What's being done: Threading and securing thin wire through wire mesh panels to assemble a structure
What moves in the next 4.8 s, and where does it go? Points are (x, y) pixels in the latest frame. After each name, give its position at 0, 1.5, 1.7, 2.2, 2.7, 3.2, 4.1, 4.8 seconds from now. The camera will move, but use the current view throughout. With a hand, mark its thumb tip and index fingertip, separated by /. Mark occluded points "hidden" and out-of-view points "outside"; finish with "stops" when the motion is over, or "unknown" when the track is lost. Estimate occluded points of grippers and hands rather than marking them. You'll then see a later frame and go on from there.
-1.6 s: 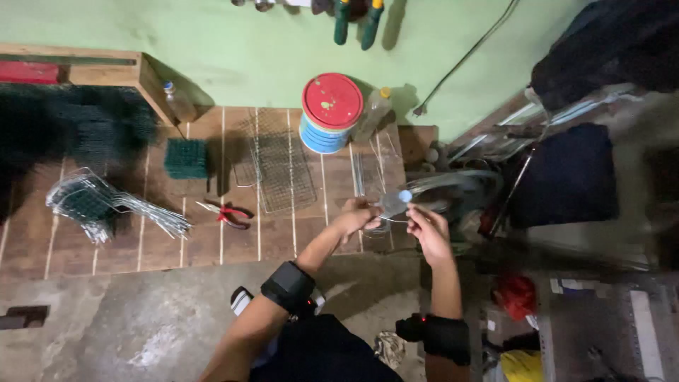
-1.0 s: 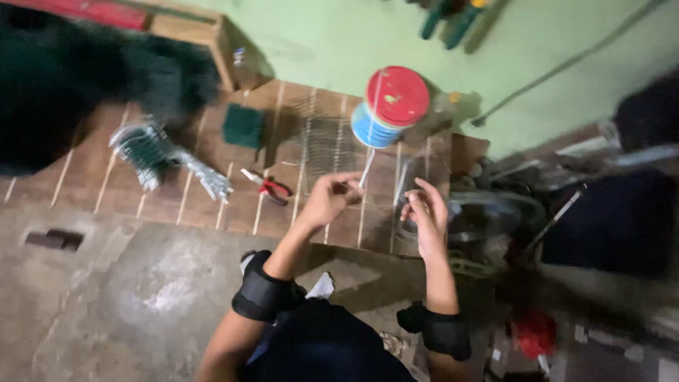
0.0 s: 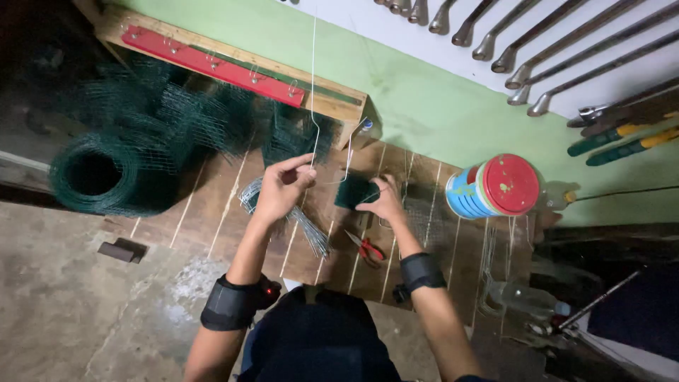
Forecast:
bent silver wire frame with long tail: (316, 143) (356, 134) (355, 136) (362, 142) (356, 145) (368, 140) (370, 138) (374, 141)
small green wire mesh square: (356, 192) (375, 143) (375, 136) (373, 150) (367, 148) (371, 140) (365, 147) (372, 154)
left hand: (313, 174)/(313, 158) (349, 169)/(351, 150) (348, 170)/(350, 150) (345, 166)/(350, 152) (339, 159)/(348, 146) (350, 165)/(339, 131) (367, 190)/(358, 147) (372, 187)/(360, 144)
right hand: (358, 209)/(370, 181) (394, 169)/(397, 153) (385, 184)/(395, 150) (389, 179)/(412, 152) (389, 178)/(398, 164) (392, 177)/(400, 167) (403, 171)/(400, 164) (401, 182)/(402, 170)

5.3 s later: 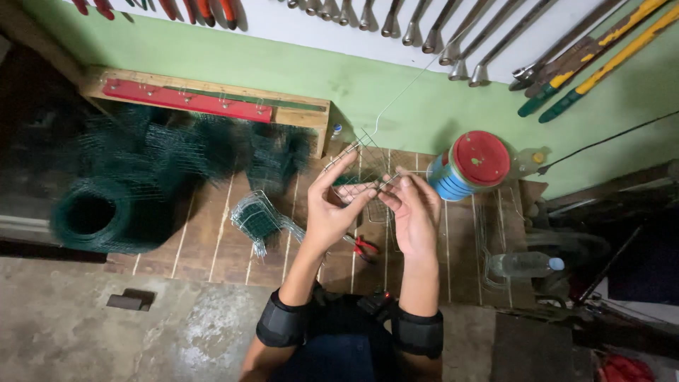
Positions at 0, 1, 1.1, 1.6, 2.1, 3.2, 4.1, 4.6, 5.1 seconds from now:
bent silver wire frame with long tail: (368, 138) (413, 149) (413, 147) (417, 145) (394, 146) (359, 123) (363, 131) (370, 129) (391, 140)
small green wire mesh square: (362, 164) (400, 178) (401, 177) (408, 174) (387, 173) (353, 150) (358, 158) (365, 158) (384, 167)
red-handled needle-nose pliers: (360, 244) (360, 244) (360, 244) (360, 244) (360, 244) (353, 245) (366, 255) (404, 205) (419, 196)
left hand: (369, 192)/(354, 151) (401, 206)/(397, 159) (401, 203)/(398, 156) (406, 202)/(399, 156) (388, 199)/(379, 157) (353, 177)/(343, 133) (356, 187)/(347, 144) (367, 189)/(353, 141) (389, 197)/(375, 151)
right hand: (407, 182)/(399, 170) (437, 197)/(434, 186) (439, 194)/(439, 184) (448, 185)/(447, 182) (420, 186)/(437, 161) (345, 249)/(352, 243) (372, 237)/(365, 230) (423, 198)/(409, 177) (421, 188)/(410, 181)

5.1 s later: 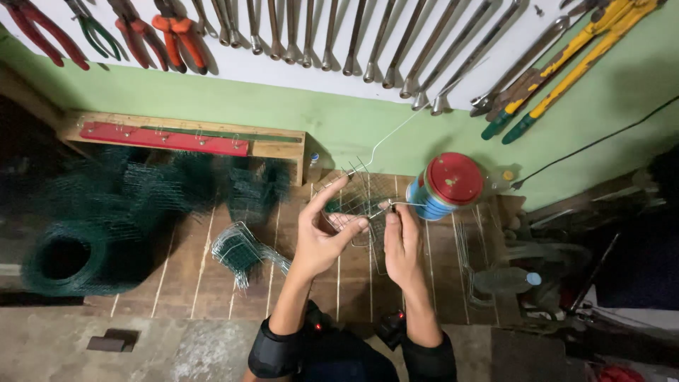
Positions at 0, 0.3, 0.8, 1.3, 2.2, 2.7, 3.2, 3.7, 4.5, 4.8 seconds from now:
bent silver wire frame with long tail: (361, 169) (368, 171) (392, 172) (404, 180) (373, 161) (377, 169) (356, 154) (338, 165) (308, 162) (308, 169)
small green wire mesh square: (356, 194) (364, 196) (387, 199) (399, 206) (367, 187) (368, 189) (345, 174) (325, 178) (306, 183) (306, 189)
red-handled needle-nose pliers: (393, 220) (401, 220) (430, 223) (432, 231) (409, 199) (404, 184) (380, 189) (354, 189) (342, 199) (344, 205)
left hand: (362, 223)/(347, 180) (367, 225)/(351, 183) (391, 230)/(374, 185) (403, 236)/(389, 192) (366, 215)/(359, 169) (353, 207)/(362, 173) (347, 191)/(339, 169) (327, 193)/(319, 185) (312, 203)/(296, 177) (312, 210)/(295, 192)
right hand: (393, 213)/(383, 206) (400, 215)/(389, 208) (422, 219)/(412, 201) (435, 225)/(424, 214) (397, 200)/(396, 188) (385, 203)/(390, 185) (381, 190)/(374, 195) (357, 189)/(350, 196) (347, 196)/(337, 201) (340, 205)/(346, 193)

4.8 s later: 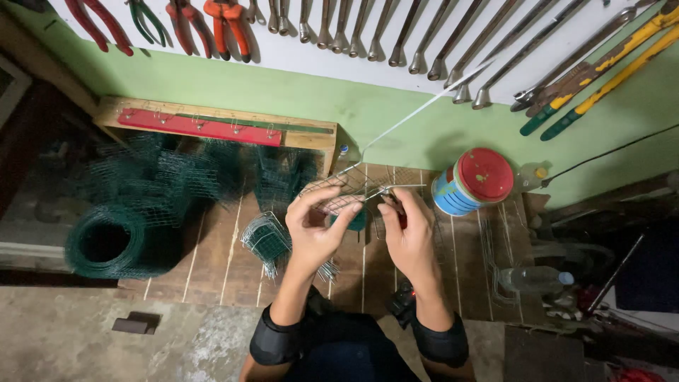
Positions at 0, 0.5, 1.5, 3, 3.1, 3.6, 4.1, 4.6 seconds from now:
bent silver wire frame with long tail: (352, 167) (360, 191) (367, 177) (419, 172) (420, 171) (426, 178) (426, 175) (433, 176)
small green wire mesh square: (350, 187) (354, 199) (364, 210) (419, 198) (420, 197) (426, 201) (426, 202) (432, 203)
red-handled needle-nose pliers: (394, 205) (395, 207) (417, 202) (458, 215) (459, 214) (462, 221) (466, 221) (465, 230)
left hand: (355, 208)/(340, 190) (358, 210)/(343, 206) (363, 234)/(349, 194) (427, 220)/(409, 191) (427, 219)/(410, 191) (433, 222)/(416, 200) (437, 225)/(415, 193) (437, 232)/(420, 192)
right hand: (384, 204)/(390, 191) (388, 207)/(392, 196) (397, 227)/(404, 208) (457, 206)/(455, 204) (457, 205)/(456, 207) (465, 211)/(461, 219) (469, 213)/(462, 208) (467, 220)/(455, 220)

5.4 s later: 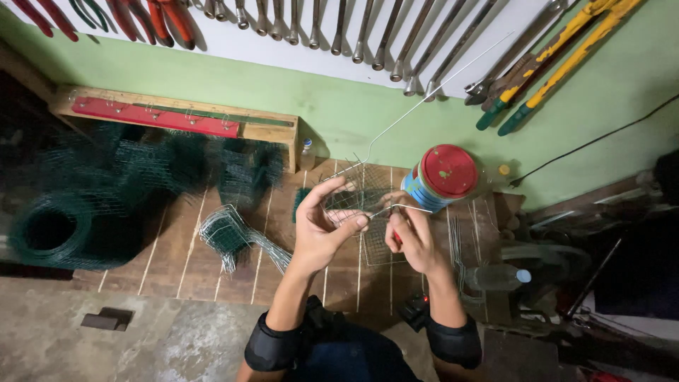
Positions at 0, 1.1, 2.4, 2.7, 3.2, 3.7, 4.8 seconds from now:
bent silver wire frame with long tail: (358, 164) (358, 164) (361, 165) (360, 166) (363, 165) (364, 166) (341, 165)
small green wire mesh square: (356, 192) (357, 191) (360, 193) (359, 193) (361, 192) (362, 195) (339, 193)
red-handled needle-nose pliers: (395, 226) (399, 220) (394, 226) (394, 227) (394, 227) (393, 228) (386, 212)
left hand: (361, 220)/(345, 181) (359, 219)/(343, 179) (361, 220)/(347, 180) (362, 220)/(348, 180) (364, 219)/(351, 178) (365, 222)/(353, 179) (323, 208)/(304, 176)
right hand: (395, 213)/(383, 204) (398, 216)/(389, 219) (400, 219)/(385, 221) (399, 219)/(384, 227) (398, 217)/(388, 226) (400, 218)/(391, 220) (370, 204)/(367, 205)

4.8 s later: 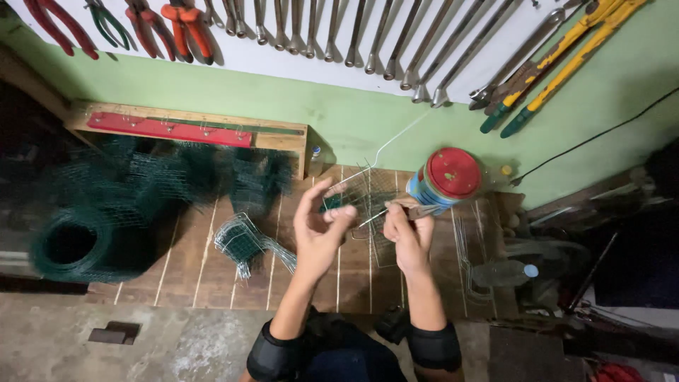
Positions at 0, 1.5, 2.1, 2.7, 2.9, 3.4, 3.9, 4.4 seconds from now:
bent silver wire frame with long tail: (366, 170) (320, 180) (314, 192) (328, 199) (337, 198) (358, 202) (361, 199) (364, 202)
small green wire mesh square: (364, 196) (348, 200) (351, 194) (366, 188) (376, 188) (391, 187) (389, 178) (392, 178)
red-handled needle-nose pliers: (408, 213) (386, 213) (393, 207) (411, 195) (420, 195) (437, 197) (430, 218) (429, 217)
left hand: (350, 211)/(331, 181) (326, 214)/(325, 200) (345, 211)/(337, 208) (353, 205)/(353, 211) (362, 204)/(363, 205) (381, 207)/(382, 197) (382, 199)/(381, 190) (383, 199)/(383, 190)
right hand: (394, 206)/(390, 207) (370, 209)/(375, 191) (380, 197)/(377, 188) (396, 187)/(391, 178) (406, 187)/(402, 178) (423, 190)/(419, 178) (406, 209)/(411, 203) (405, 208)/(413, 201)

